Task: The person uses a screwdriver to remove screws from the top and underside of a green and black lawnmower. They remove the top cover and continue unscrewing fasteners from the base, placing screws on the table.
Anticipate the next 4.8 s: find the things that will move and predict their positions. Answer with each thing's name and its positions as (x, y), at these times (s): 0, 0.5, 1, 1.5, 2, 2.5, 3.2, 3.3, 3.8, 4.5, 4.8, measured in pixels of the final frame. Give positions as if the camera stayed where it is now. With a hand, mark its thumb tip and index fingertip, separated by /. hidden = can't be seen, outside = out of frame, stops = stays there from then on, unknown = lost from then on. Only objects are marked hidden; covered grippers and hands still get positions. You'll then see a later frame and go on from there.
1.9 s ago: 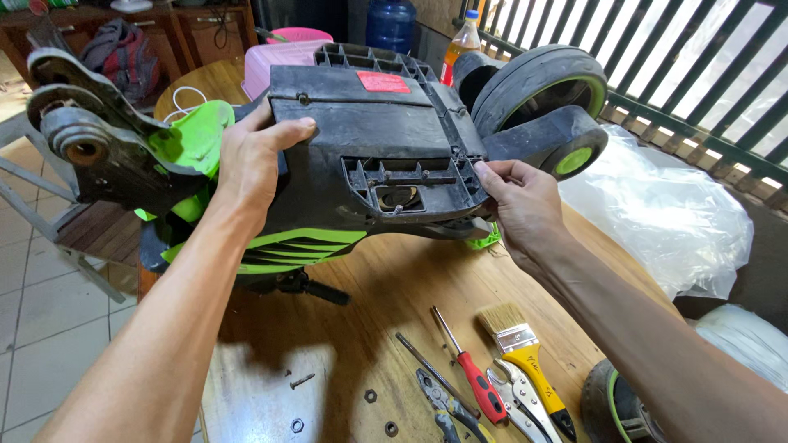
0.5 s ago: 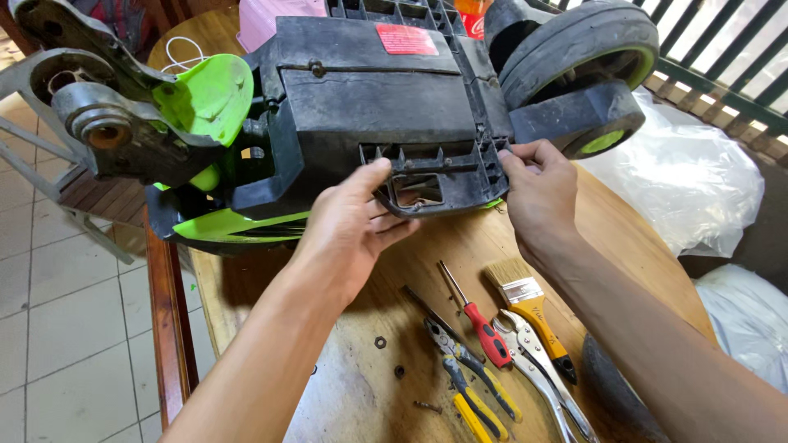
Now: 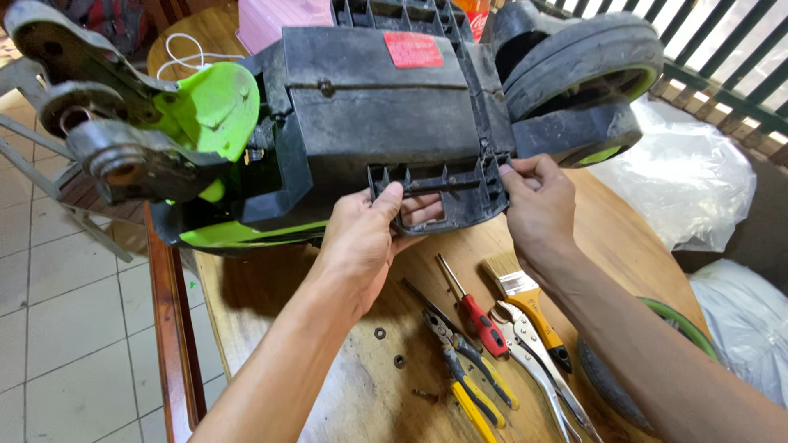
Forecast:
green and black plastic mower body: (357, 123) (362, 135) (370, 151) (371, 161) (368, 163) (363, 157) (365, 176) (368, 170) (362, 160) (335, 130) (340, 129)
red-handled screwdriver: (474, 310) (474, 310) (474, 310) (474, 310) (474, 310) (474, 310) (483, 312) (485, 315) (499, 303) (510, 312) (477, 304)
left hand: (394, 181)/(422, 189) (396, 203)/(420, 208) (400, 222)/(426, 227) (425, 229)/(427, 245) (422, 233)/(429, 250) (421, 223)/(426, 239) (412, 249)/(418, 256) (413, 244)/(418, 257) (402, 232)/(404, 239) (367, 195)/(369, 195) (374, 192)/(375, 191)
right hand: (504, 166)/(505, 169) (511, 189)/(503, 195) (520, 216)/(512, 224) (516, 224)/(505, 232) (509, 219)/(502, 227) (513, 240)/(502, 245) (485, 300)/(494, 293) (481, 307)/(494, 300) (493, 298)/(499, 304) (508, 289)/(485, 304) (475, 270)/(456, 282)

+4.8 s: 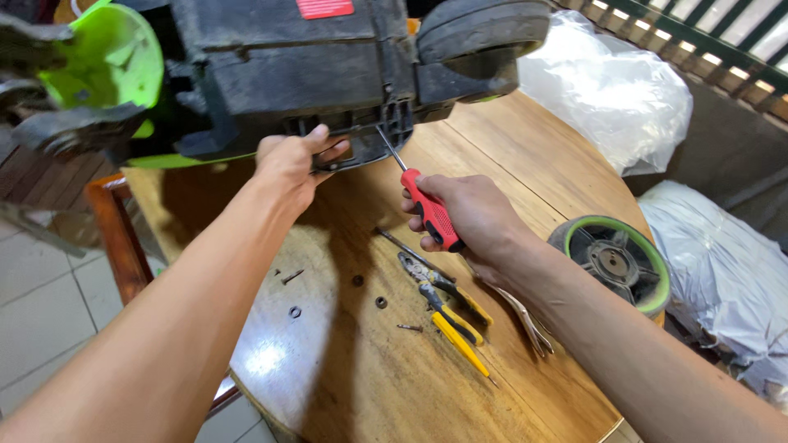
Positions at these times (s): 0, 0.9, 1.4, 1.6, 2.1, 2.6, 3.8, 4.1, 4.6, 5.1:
green and black plastic mower body: (281, 64) (307, 65) (320, 83) (325, 91) (327, 99) (327, 99) (328, 99) (331, 103) (335, 113) (331, 112)
red-handled screwdriver: (419, 193) (376, 199) (376, 200) (376, 205) (375, 218) (373, 214) (377, 214) (379, 210) (378, 207) (376, 220)
left hand: (324, 128)/(326, 129) (328, 114)/(352, 125) (339, 145)/(354, 150) (342, 152)/(357, 158) (342, 162)/(354, 164) (342, 163)/(356, 167) (343, 166)/(355, 167) (346, 172)/(357, 172) (350, 184)/(358, 183) (349, 182)/(358, 184)
right hand: (421, 179)/(406, 196) (407, 185)/(390, 201) (412, 186)/(392, 205) (411, 195)/(393, 214) (399, 212)/(391, 229) (393, 219)/(394, 236) (404, 208)/(401, 223) (404, 210)/(401, 224) (412, 201)/(395, 205) (391, 232)/(386, 208)

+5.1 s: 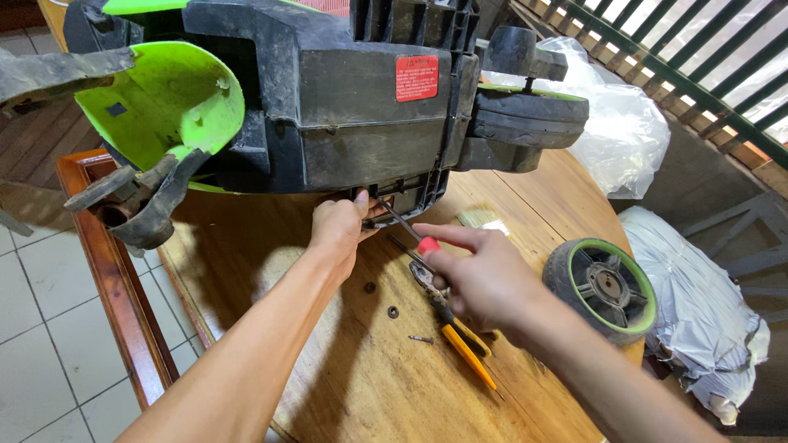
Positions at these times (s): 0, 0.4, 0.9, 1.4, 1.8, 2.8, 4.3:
green and black plastic mower body: (355, 116) (351, 110) (342, 109) (340, 109) (341, 102) (341, 100) (336, 105)
red-handled screwdriver: (428, 247) (439, 250) (426, 239) (426, 246) (423, 275) (418, 273) (443, 238)
left hand: (366, 192)/(375, 195) (363, 189)/(375, 193) (356, 190)/(368, 191) (348, 189)/(360, 191) (350, 182)/(365, 186) (352, 181)/(365, 184) (346, 184)/(361, 188)
right hand: (428, 256)/(417, 227) (434, 264)/(427, 215) (422, 242)/(414, 222) (425, 255)/(411, 218) (414, 262)/(407, 251) (407, 264)/(401, 250) (434, 232)/(426, 219)

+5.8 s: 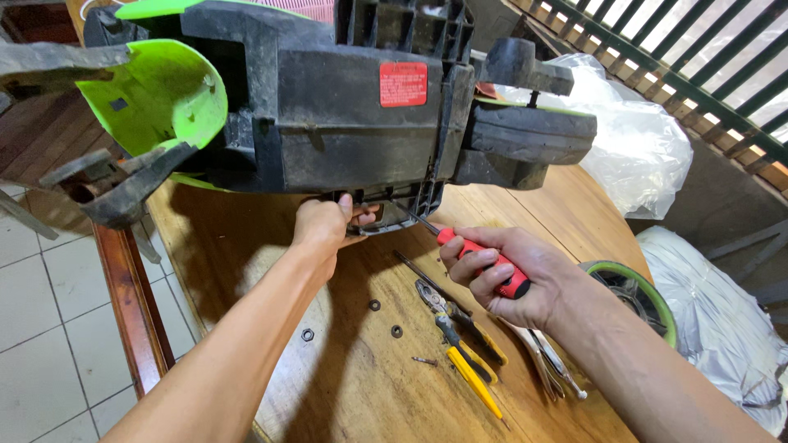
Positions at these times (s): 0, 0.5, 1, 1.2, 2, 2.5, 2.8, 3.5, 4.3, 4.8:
green and black plastic mower body: (337, 117) (337, 124) (327, 110) (326, 112) (330, 131) (333, 129) (332, 133) stops
red-handled screwdriver: (453, 241) (415, 234) (453, 251) (441, 253) (435, 273) (445, 268) (443, 273) (443, 278) (440, 278) (438, 270)
left hand: (348, 197)/(364, 200) (344, 203)/(361, 207) (340, 194)/(359, 197) (339, 195)/(356, 197) (337, 219)/(351, 218) (342, 218)/(354, 219) (339, 223)/(351, 225) stops
right hand: (462, 226)/(451, 238) (439, 267)/(428, 238) (468, 244)/(445, 248) (445, 240)/(428, 250) (434, 268)/(422, 267) (466, 253)/(436, 264) (442, 280)/(448, 261) (472, 265)/(444, 283) (433, 287)/(443, 288) (435, 272)/(442, 278)

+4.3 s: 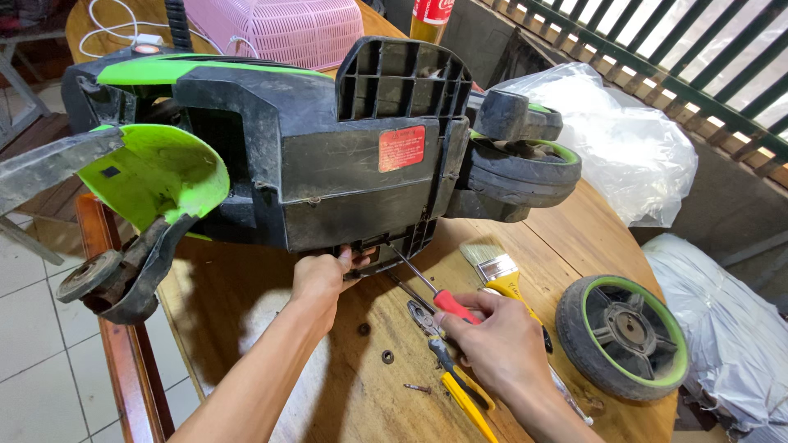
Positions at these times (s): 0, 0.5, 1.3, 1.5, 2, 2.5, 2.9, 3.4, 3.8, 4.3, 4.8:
green and black plastic mower body: (339, 167) (337, 164) (340, 171) (339, 172) (329, 148) (328, 144) (327, 141) (331, 137) (328, 137) (328, 153) (329, 164)
red-handled screwdriver: (447, 302) (444, 294) (430, 295) (438, 294) (452, 285) (429, 269) (410, 242) (405, 237) (406, 236) (459, 321) (466, 339)
left hand: (347, 252)/(359, 252) (345, 250)/(356, 249) (343, 257)/(346, 246) (345, 256)/(345, 246) (343, 235)/(349, 233) (339, 233)/(346, 234) (340, 228)/(345, 225) (340, 224)/(348, 226) (340, 223)/(349, 224) (342, 240)/(344, 237) (333, 255)/(333, 248)
right hand: (440, 311)/(451, 311) (442, 296)/(449, 301) (434, 289)/(434, 297) (434, 305)/(450, 293) (447, 288)/(461, 292) (410, 256)/(408, 266) (390, 225)/(391, 240) (384, 217)/(385, 236) (381, 229)/(388, 229) (434, 316)/(442, 316) (438, 333)/(441, 336)

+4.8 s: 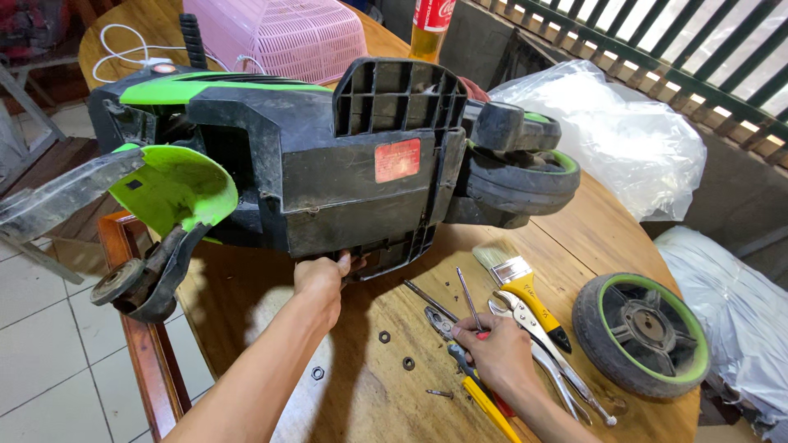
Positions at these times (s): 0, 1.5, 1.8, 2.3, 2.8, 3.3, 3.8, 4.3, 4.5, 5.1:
green and black plastic mower body: (339, 170) (335, 200) stops
red-handled screwdriver: (483, 335) (435, 304) (440, 299) (448, 277) (447, 275) (432, 268) (407, 250) (399, 243) (400, 243) (393, 242)
left hand: (347, 258)/(346, 251) (332, 278)/(333, 272) (308, 278)/(296, 272) (277, 233)/(299, 241) (293, 242)/(312, 248) (287, 245)/(312, 250) (288, 246)/(310, 254) (286, 245)/(312, 250) (287, 246)/(311, 251) (285, 250)/(315, 259)
right hand: (455, 330)/(457, 333) (415, 308)/(413, 285) (424, 309)/(421, 289) (442, 299)/(436, 267) (444, 293)/(445, 275) (430, 282)/(430, 261) (407, 257)/(410, 254) (399, 249)/(403, 241) (399, 249)/(404, 243) (391, 248)/(398, 241)

